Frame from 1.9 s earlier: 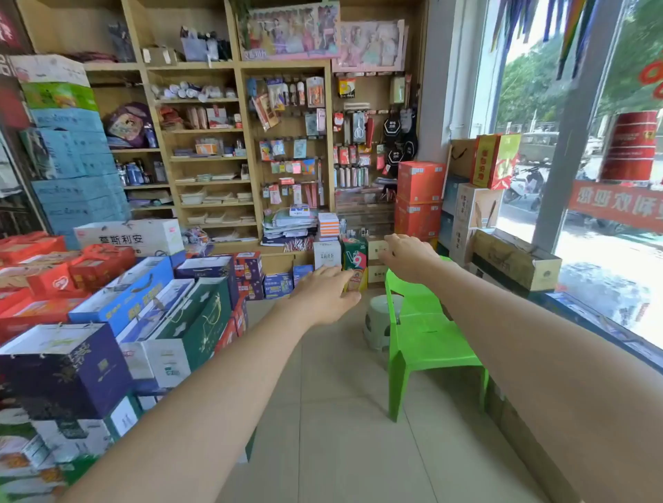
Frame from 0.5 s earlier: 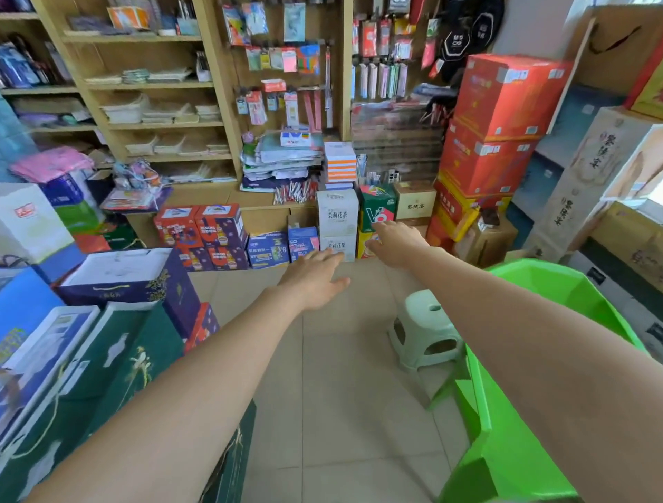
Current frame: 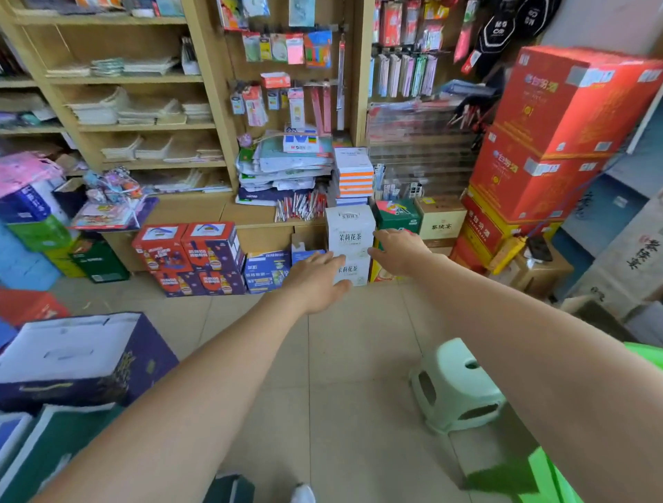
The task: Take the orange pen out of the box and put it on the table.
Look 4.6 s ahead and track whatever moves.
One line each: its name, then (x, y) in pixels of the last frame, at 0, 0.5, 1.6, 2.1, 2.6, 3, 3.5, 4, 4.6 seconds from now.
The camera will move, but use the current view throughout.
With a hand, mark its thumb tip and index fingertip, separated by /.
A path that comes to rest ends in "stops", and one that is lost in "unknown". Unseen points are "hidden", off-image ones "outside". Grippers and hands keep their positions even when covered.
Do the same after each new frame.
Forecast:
left hand: (351, 277)/(344, 249) (313, 196)/(313, 183) (292, 138)/(294, 134) (295, 149)/(296, 148) (296, 186)/(298, 186) (304, 201)/(308, 197) (303, 206)/(306, 201) (303, 204)/(306, 200) (311, 194)/(313, 197)
right hand: (369, 246)/(377, 237) (332, 182)/(340, 178) (307, 136)/(311, 136) (309, 148)/(310, 150) (311, 186)/(312, 189) (320, 197)/(324, 199) (321, 203)/(326, 205) (322, 196)/(323, 197) (314, 191)/(313, 194)

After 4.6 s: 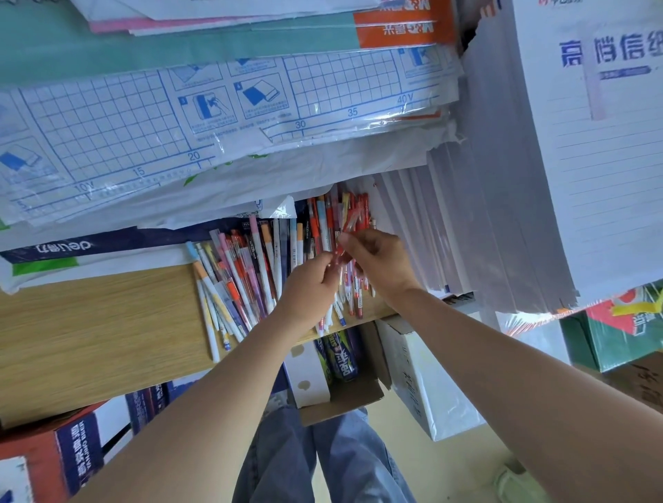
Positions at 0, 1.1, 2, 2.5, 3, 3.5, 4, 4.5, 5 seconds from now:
orange-capped white pens: hidden hidden hidden hidden hidden hidden (245, 274) (172, 319) (154, 316)
pink-capped white pen: hidden (252, 252) (252, 252) (252, 252) (245, 251) (235, 249) (239, 263) stops
red gel pen: (344, 236) (284, 253) (289, 264) (288, 267) hidden hidden hidden hidden hidden
left hand: (340, 263)/(345, 263) (280, 270)/(282, 268) (269, 272)/(255, 265) (259, 281)/(240, 273) (262, 263)/(252, 243) (267, 254)/(257, 254) (228, 255)/(229, 259) (186, 314)/(174, 318) (163, 316)/(163, 323)
right hand: (343, 233)/(340, 247) (359, 243)/(366, 241) (292, 267)/(308, 261) (295, 262)/(307, 263) (291, 259)/(299, 258) (300, 259)/(306, 261) (289, 260)/(295, 263) (216, 299)/(225, 296) (195, 305)/(218, 300)

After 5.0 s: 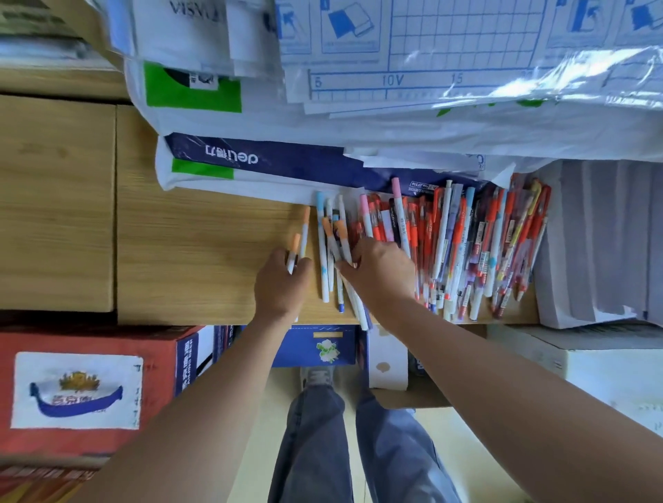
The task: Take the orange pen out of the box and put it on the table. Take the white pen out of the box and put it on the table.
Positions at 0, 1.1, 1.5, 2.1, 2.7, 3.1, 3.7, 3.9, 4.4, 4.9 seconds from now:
orange-capped white pens: (297, 254) (172, 328) outside outside outside outside outside outside outside hidden
orange-capped white pens: (347, 268) (254, 298) (25, 284) outside outside outside outside outside outside hidden
left hand: (308, 257)/(304, 263) (207, 277)/(211, 279) outside outside outside outside outside outside (39, 248)/(67, 246) (295, 258)/(298, 254)
right hand: (338, 255)/(360, 257) (258, 272)/(264, 286) (57, 262)/(71, 265) outside outside outside outside outside (128, 249)/(99, 244) (326, 278)/(333, 271)

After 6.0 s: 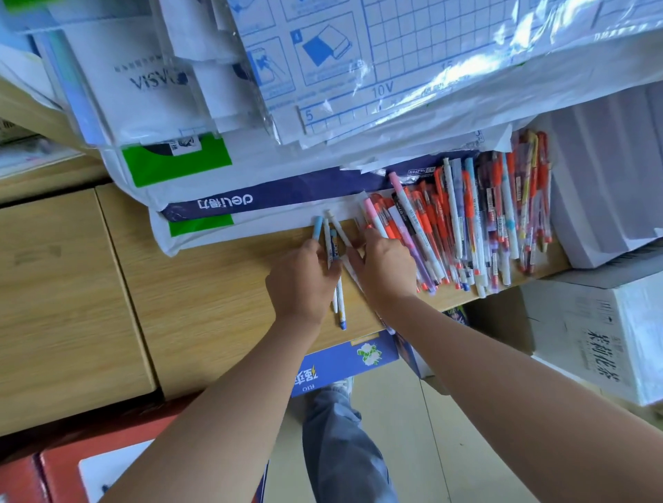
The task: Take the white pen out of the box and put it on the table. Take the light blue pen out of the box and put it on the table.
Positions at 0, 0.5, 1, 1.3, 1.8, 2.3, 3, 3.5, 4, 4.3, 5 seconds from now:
thin white pens: (331, 259) (322, 248) (296, 258) (316, 269) (310, 280) (208, 314) outside outside outside outside hidden
light blue capped pens: (314, 244) (312, 247) (311, 251) (339, 273) stops
left hand: (339, 252)/(323, 252) (329, 245)/(324, 257) (304, 268)/(290, 261) (323, 273)/(315, 271) (329, 273)/(327, 291) (205, 296)/(220, 309) outside outside outside (192, 324)/(206, 314) (345, 288)/(336, 298)
right hand: (353, 243)/(365, 244) (391, 241)/(398, 243) (346, 289)/(357, 285) (355, 273)/(366, 278) (320, 298)/(325, 299) (208, 340)/(212, 346) outside outside (52, 349)/(36, 352) (258, 328)/(238, 328) (433, 256)/(438, 251)

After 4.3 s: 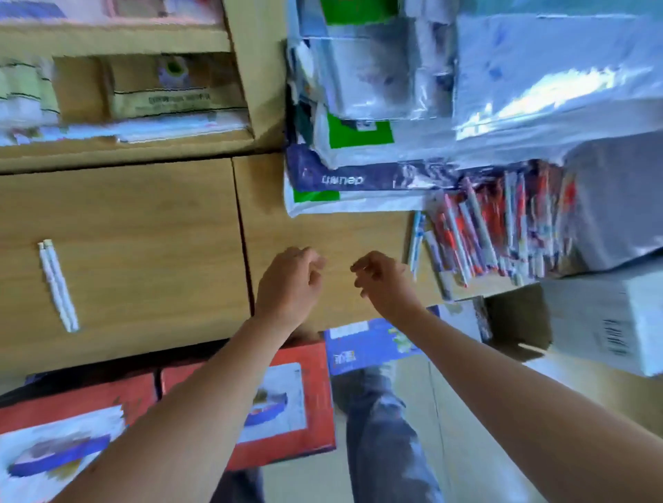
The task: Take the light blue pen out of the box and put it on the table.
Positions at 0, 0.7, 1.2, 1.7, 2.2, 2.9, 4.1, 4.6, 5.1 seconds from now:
light blue capped pens: (414, 245) (414, 245) (413, 241) (430, 217) (430, 217) (430, 217) (475, 212) (483, 211) (507, 230)
pink-capped white pen: (480, 223) (476, 217) (486, 210) (455, 226) (450, 233) (384, 227) (400, 238) stops
left hand: (313, 268)/(321, 264) (414, 264)/(407, 271) (413, 252)/(407, 254) (466, 213)/(465, 232) (462, 218)/(455, 233) (391, 228)/(380, 227) (483, 208)/(476, 214) (488, 210)/(494, 217) (528, 207)/(519, 219)
right hand: (362, 278)/(350, 275) (491, 243)/(492, 240) (494, 237)/(497, 242) (516, 226)/(513, 227) (520, 222)/(521, 221) (507, 224)/(514, 219) (548, 220)/(550, 218) (540, 218)/(553, 226) (505, 244)/(519, 254)

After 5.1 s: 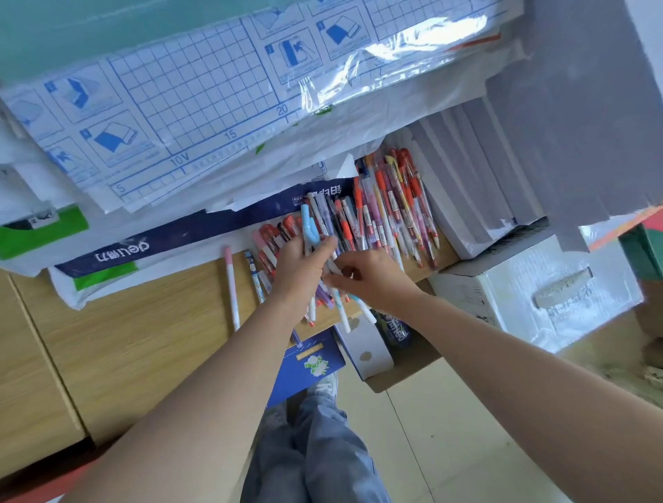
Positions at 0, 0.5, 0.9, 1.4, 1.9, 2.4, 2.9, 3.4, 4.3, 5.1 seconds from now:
thin white pens: hidden hidden hidden (334, 224) (330, 229) (251, 289) outside outside outside outside
light blue capped pens: (321, 261) (282, 291) (283, 286) (282, 283) (278, 288) (204, 333) outside outside outside outside
left hand: (335, 230)/(333, 244) (280, 249)/(289, 266) (284, 247)/(290, 259) (283, 244)/(290, 254) (277, 247)/(283, 256) (192, 285)/(204, 300) outside outside outside outside
right hand: (327, 276)/(344, 283) (368, 242)/(362, 237) (364, 236)/(368, 234) (352, 236)/(359, 237) (327, 247)/(344, 251) (248, 286)/(256, 308) outside outside outside outside

